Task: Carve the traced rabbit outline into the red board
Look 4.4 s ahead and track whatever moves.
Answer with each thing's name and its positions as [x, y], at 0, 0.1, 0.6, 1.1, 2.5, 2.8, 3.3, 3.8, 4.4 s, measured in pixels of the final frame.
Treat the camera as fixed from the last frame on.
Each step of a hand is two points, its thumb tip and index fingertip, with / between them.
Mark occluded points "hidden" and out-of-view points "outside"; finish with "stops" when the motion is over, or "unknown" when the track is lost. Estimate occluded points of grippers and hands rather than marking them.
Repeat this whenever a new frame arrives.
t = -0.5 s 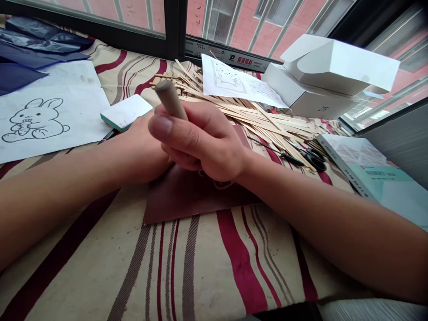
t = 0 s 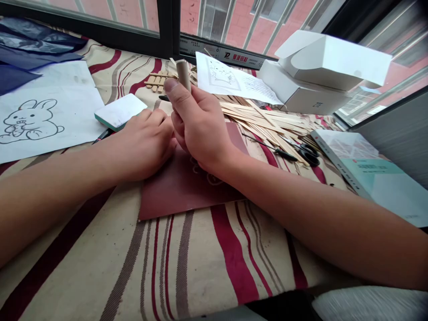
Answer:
wooden-handled carving knife: [200, 118] [205, 119] [222, 123] [211, 120] stops
black-handled needle file: [277, 152] [277, 152] [277, 152] [277, 152] [253, 126] stops

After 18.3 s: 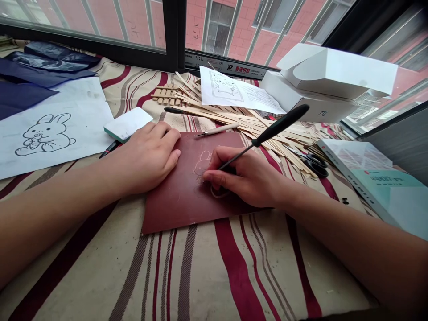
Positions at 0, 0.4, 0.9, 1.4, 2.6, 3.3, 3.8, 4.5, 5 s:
black-handled needle file: [259, 140] [257, 139] [260, 142] [262, 142] [262, 144] [261, 140] [264, 146] [258, 140] [250, 137]

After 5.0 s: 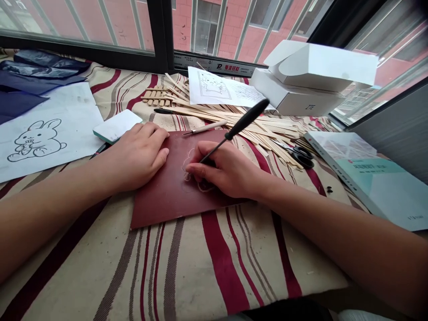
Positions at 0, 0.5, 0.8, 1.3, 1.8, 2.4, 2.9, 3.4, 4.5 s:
black-handled needle file: [231, 133] [237, 140] [240, 142] [240, 141] [236, 135] [235, 117] [210, 85] [224, 118] [243, 180]
left hand: [166, 148]/[164, 143] [166, 148]/[165, 143] [166, 149]/[166, 144] [166, 149]/[164, 142] [166, 149]/[165, 142] [166, 149]/[165, 143] [159, 146]/[163, 142] [166, 142]/[174, 137] [175, 160]/[178, 143]
right hand: [182, 167]/[193, 171] [186, 169]/[197, 173] [184, 172]/[196, 174] [186, 173]/[197, 177] [186, 173]/[196, 176] [177, 171]/[198, 176] [202, 110]/[203, 152] [184, 151]/[189, 161] [237, 179]/[219, 170]

